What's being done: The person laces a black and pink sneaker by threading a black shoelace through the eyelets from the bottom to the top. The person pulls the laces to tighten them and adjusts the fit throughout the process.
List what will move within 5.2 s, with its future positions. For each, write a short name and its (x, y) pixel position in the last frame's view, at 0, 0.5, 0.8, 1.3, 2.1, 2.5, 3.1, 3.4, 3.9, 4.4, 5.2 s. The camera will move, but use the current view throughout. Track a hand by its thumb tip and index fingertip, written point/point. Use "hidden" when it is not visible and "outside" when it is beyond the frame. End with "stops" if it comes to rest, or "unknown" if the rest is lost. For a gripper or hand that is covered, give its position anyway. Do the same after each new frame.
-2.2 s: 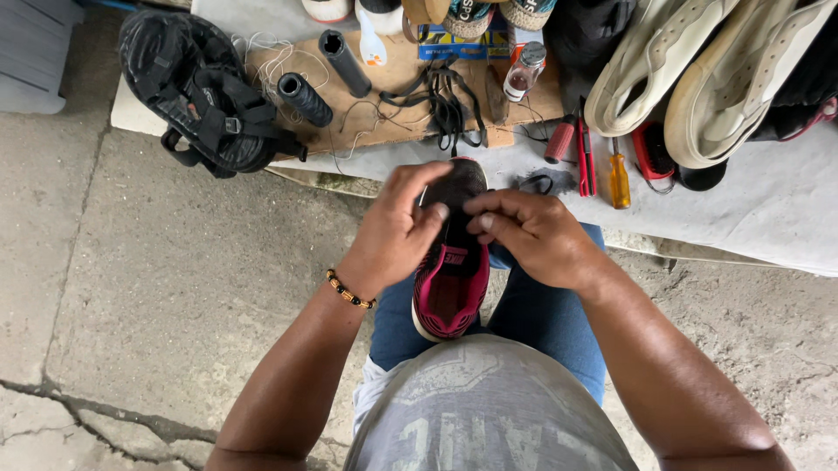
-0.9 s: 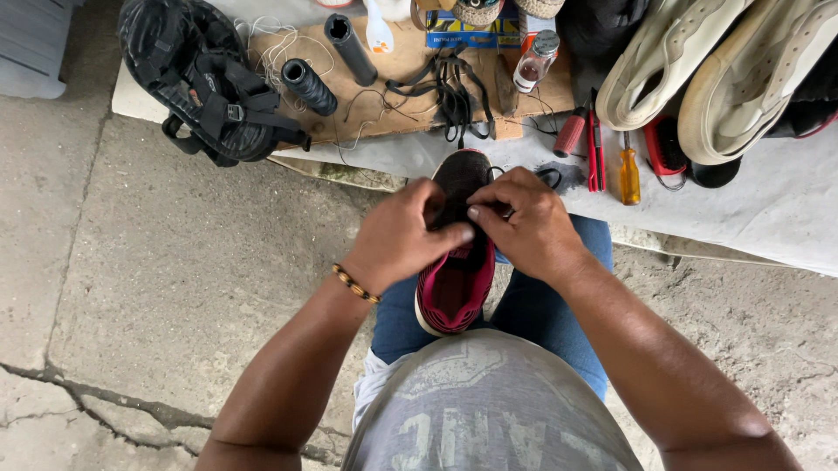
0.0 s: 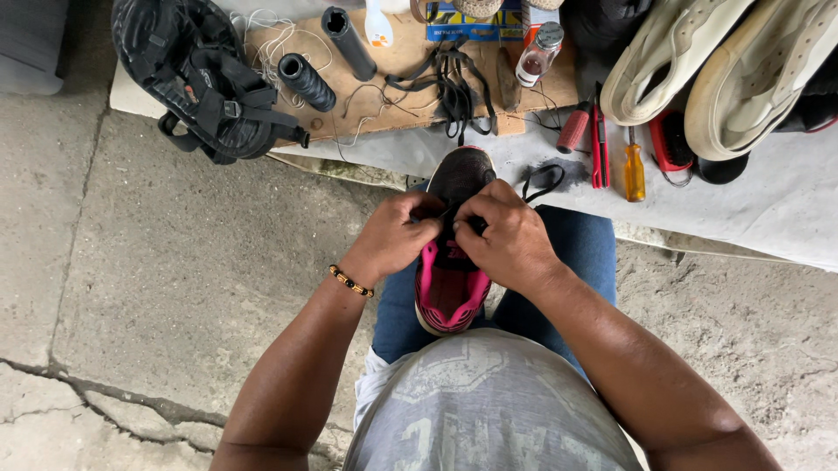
black and pink sneaker: (453, 241) (454, 240) (447, 237) (445, 243) (445, 246) (461, 223) (449, 245) stops
black shoelace: (458, 209) (452, 208) (457, 189) (450, 204) (434, 197) (459, 211) (423, 218) (442, 209) (432, 210) (439, 213) (449, 212)
left hand: (441, 222)/(448, 208) (441, 211)/(440, 204) (439, 198)/(440, 194) (408, 182)/(413, 188) (419, 195)/(421, 182) (428, 234)/(437, 185) (382, 239)/(380, 243) (412, 216)/(429, 197) (384, 216)/(377, 218) (411, 225)/(417, 216) (434, 212)/(430, 204)
right hand: (458, 223)/(464, 218) (458, 219)/(464, 209) (443, 212)/(439, 187) (467, 236)/(474, 219) (440, 203)/(436, 198) (369, 293)/(355, 287) (483, 248)/(491, 229) (479, 247)/(487, 230) (490, 242)/(494, 227) (490, 244)/(495, 226) (486, 241)/(487, 216)

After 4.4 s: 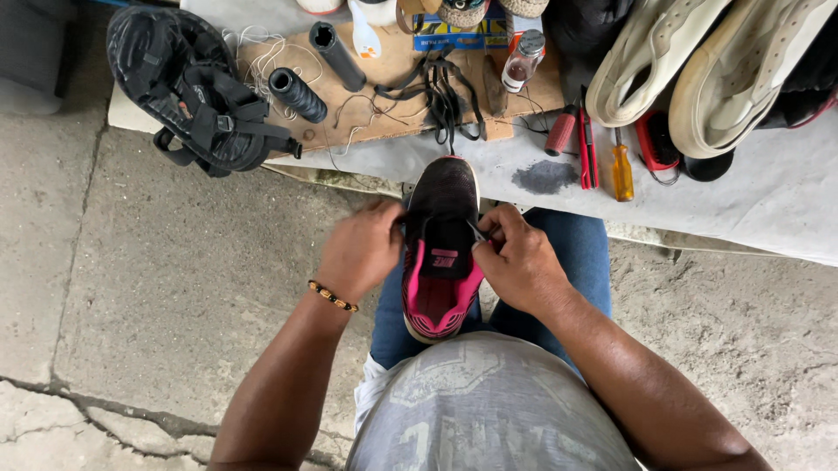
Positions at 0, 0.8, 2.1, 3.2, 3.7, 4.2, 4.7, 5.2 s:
black shoelace: (429, 220) (440, 219) (439, 207) (457, 213) (494, 220) (475, 221) (467, 221) (467, 222)
left hand: (402, 233)/(408, 223) (425, 219)/(420, 211) (413, 206)/(406, 200) (371, 155)/(369, 124) (488, 232)/(502, 204) (455, 208)/(462, 205) (455, 226)/(448, 223) (458, 224)/(451, 220)
right hand: (481, 249)/(484, 231) (476, 246)/(476, 221) (477, 236)/(475, 201) (542, 230)/(531, 221) (506, 230)/(506, 215) (501, 215)/(498, 207) (473, 229)/(471, 206) (477, 232)/(471, 206)

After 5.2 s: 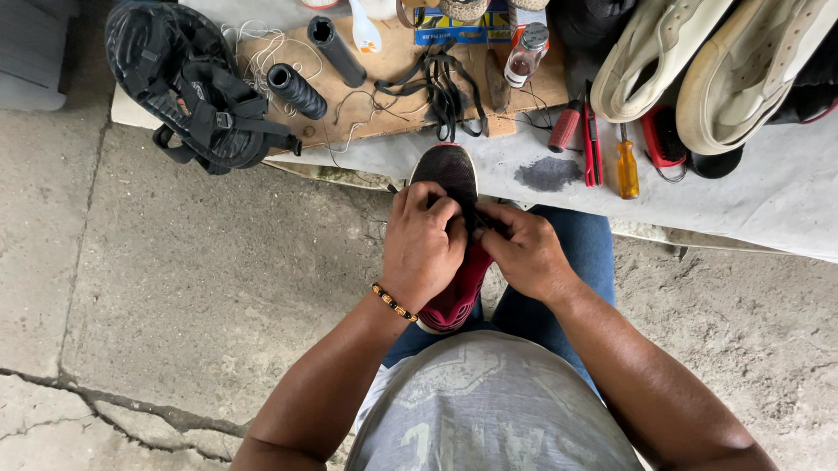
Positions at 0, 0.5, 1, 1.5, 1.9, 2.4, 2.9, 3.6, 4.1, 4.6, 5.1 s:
black shoelace: (470, 220) (470, 220) (470, 218) (472, 217) (473, 212) (490, 204) (494, 205) (469, 208) (478, 214) (475, 202) (452, 207)
left hand: (461, 222)/(453, 217) (463, 225)/(455, 222) (458, 220)/(453, 218) (461, 226)/(456, 223) (466, 222)/(458, 218) (463, 228)/(456, 203) (448, 220)/(429, 180) (415, 226)/(416, 210) (398, 218)/(403, 212) (457, 233)/(438, 207) (429, 216)/(430, 210)
right hand: (480, 229)/(473, 203) (484, 228)/(474, 202) (480, 229)/(472, 201) (484, 228)/(475, 204) (480, 228)/(474, 203) (540, 183)/(533, 180) (688, 168)/(716, 139) (493, 220)/(487, 210) (560, 227)/(557, 222) (490, 201)/(484, 175) (464, 206)/(466, 204)

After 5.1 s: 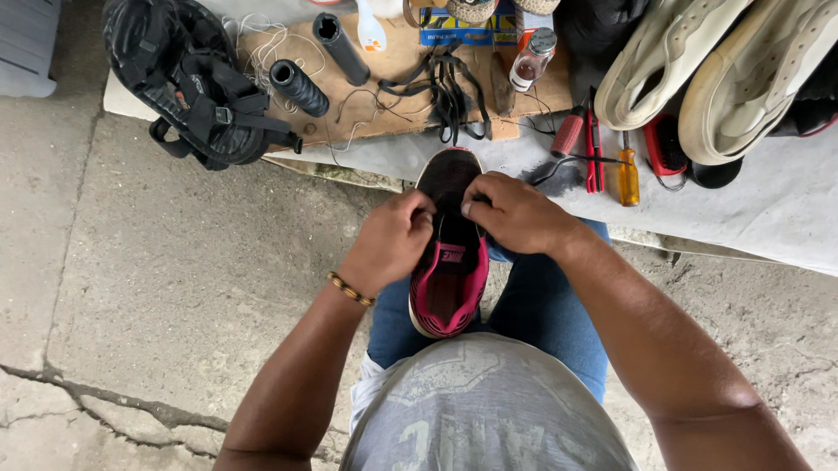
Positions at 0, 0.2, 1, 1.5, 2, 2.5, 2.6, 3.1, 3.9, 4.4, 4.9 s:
black shoelace: (454, 209) (449, 212) (441, 214) (443, 212) (491, 220) (487, 218) (486, 216) (481, 219) (477, 218) stops
left hand: (430, 218)/(432, 212) (424, 215)/(432, 214) (417, 211)/(420, 225) (423, 224)/(432, 212) (438, 234)/(440, 203) (439, 225)/(442, 215) (440, 221)/(442, 209) (425, 233)/(442, 217) (433, 231)/(439, 213) (429, 215)/(427, 229) (425, 227)/(428, 227)
right hand: (467, 209)/(468, 206) (463, 215)/(465, 209) (447, 222)/(459, 215) (453, 223)/(465, 210) (548, 242)/(554, 253) (526, 238)/(524, 210) (510, 233)/(509, 218) (500, 234)/(500, 244) (505, 239)/(499, 241) (513, 235)/(507, 235) (513, 243)/(507, 248)

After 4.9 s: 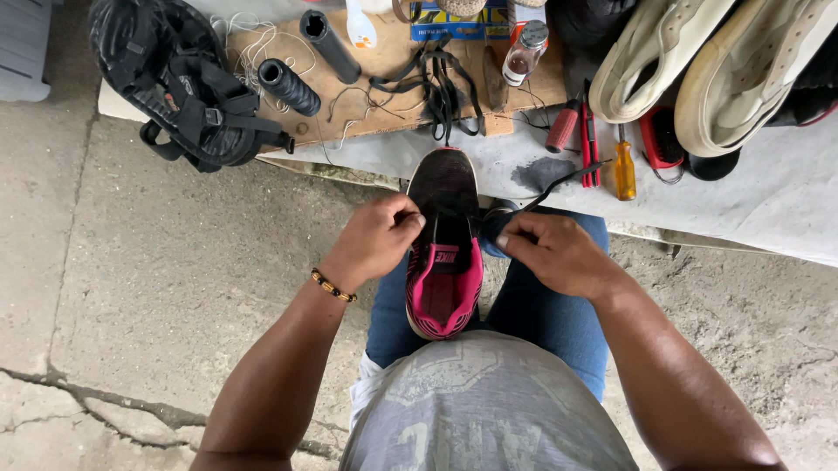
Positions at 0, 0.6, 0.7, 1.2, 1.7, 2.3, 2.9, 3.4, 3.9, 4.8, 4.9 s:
black shoelace: (466, 213) (476, 217) (475, 215) (516, 220) (513, 210) (499, 212) (434, 222) (431, 222) stops
left hand: (418, 224)/(422, 225) (420, 218)/(414, 230) (418, 218)/(413, 229) (417, 223)/(414, 228) (471, 210)/(476, 202) (466, 253)/(462, 211) (411, 234)/(421, 217) stops
right hand: (507, 238)/(502, 244) (557, 255)/(552, 254) (514, 241)/(505, 221) (680, 241)/(651, 225) (590, 251)/(563, 222) (567, 182)/(562, 178) (443, 225)/(439, 218) (441, 227)/(438, 227) stops

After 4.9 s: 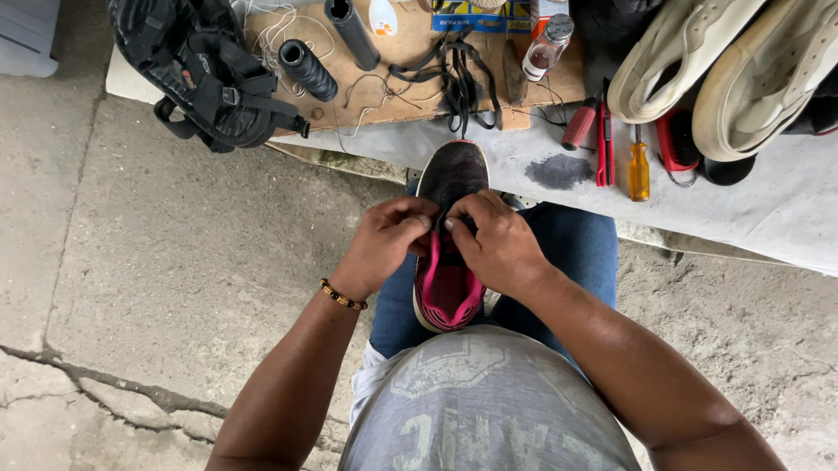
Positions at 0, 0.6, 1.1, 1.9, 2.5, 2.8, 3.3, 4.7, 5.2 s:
black and pink sneaker: (450, 237) (452, 237) (454, 238) (456, 241) (462, 239) (467, 230) (457, 236) (452, 237) (448, 235)
black shoelace: (443, 213) (441, 214) (447, 210) (443, 215) (445, 211) (425, 209) (454, 208) stops
left hand: (430, 223)/(438, 208) (429, 220)/(433, 212) (424, 221)/(426, 217) (403, 225)/(420, 211) (413, 220)/(414, 223) (315, 202)/(322, 209) (427, 224)/(432, 218) (415, 230)/(431, 214) (413, 231)/(426, 218)
right hand: (452, 221)/(451, 216) (451, 230)/(451, 213) (475, 258)/(484, 206) (498, 251)/(493, 204) (498, 253)/(493, 200) (506, 240)/(511, 186) (494, 239)/(501, 186) (482, 210)/(478, 199) (481, 213)/(475, 207)

